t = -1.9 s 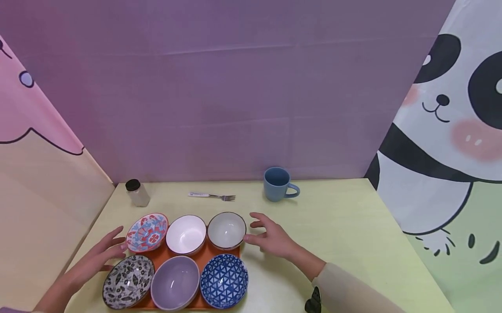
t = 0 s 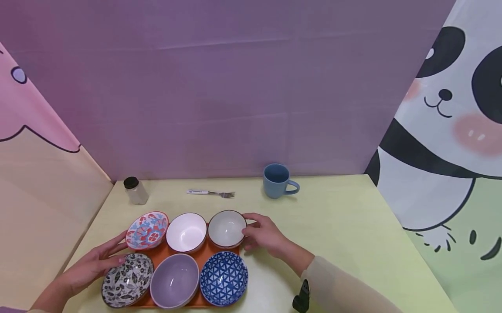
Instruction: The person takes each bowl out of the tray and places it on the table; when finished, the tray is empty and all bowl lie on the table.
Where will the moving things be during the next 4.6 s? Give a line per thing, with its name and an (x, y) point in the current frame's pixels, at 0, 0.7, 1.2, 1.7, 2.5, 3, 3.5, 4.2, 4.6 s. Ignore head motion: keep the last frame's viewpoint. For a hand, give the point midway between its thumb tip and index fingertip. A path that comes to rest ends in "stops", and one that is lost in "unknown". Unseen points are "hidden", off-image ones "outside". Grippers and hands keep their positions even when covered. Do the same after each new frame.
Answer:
off-white bowl with brown rim: (227, 229) (231, 226) (243, 216) (256, 213) (275, 222) stops
white bowl with thin dark rim: (187, 233) (193, 234) (195, 234) (202, 236) (216, 232) stops
red and blue floral bowl: (147, 230) (153, 230) (156, 229) (163, 230) (175, 231) stops
left hand: (141, 240) (144, 238) (148, 233) (155, 233) (162, 239) (165, 240) (154, 228) (153, 228) (155, 232)
right hand: (252, 220) (257, 216) (269, 208) (282, 207) (299, 216) (299, 217) (301, 213) (254, 212) (242, 217)

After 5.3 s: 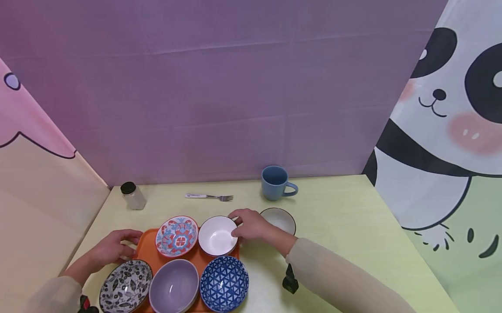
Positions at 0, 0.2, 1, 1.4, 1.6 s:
white bowl with thin dark rim: (218, 236) (218, 236) (219, 235) (218, 229) (220, 225)
right hand: (240, 225) (241, 225) (241, 219) (243, 214) (245, 209)

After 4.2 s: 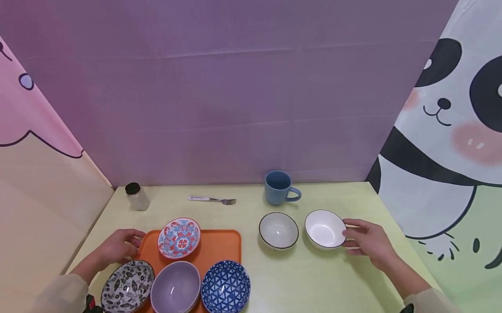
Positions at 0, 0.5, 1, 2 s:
right hand: (349, 225) (347, 224) (352, 214) (258, 209)

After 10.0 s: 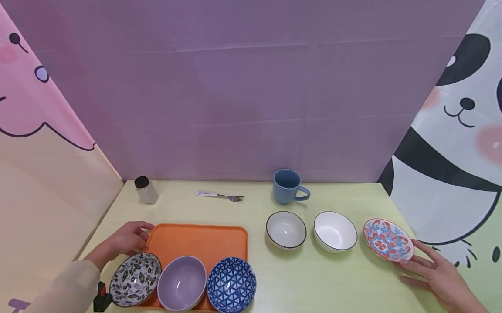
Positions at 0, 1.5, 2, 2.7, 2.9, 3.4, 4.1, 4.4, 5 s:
blue triangle-patterned bowl: (231, 284) (231, 284) (231, 284) (231, 284) (232, 286) (232, 285) (231, 286) (231, 285) (250, 279)
right hand: (411, 246) (315, 235) (284, 256) (263, 266) (259, 269) (256, 273) (255, 269) (256, 266) (275, 260)

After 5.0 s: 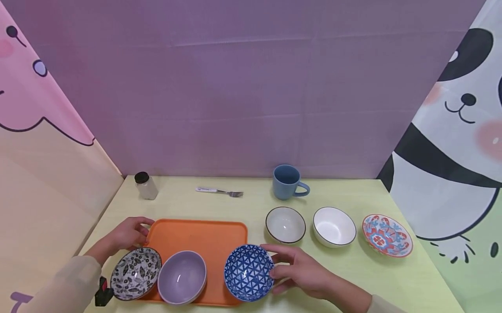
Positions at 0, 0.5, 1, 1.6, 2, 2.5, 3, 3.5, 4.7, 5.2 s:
blue triangle-patterned bowl: (249, 273) (277, 276) (286, 278) (291, 275) stops
right hand: (274, 255) (298, 259) (309, 262) (315, 263) (314, 264) (318, 263) (309, 244) (264, 241) (210, 258) (206, 264)

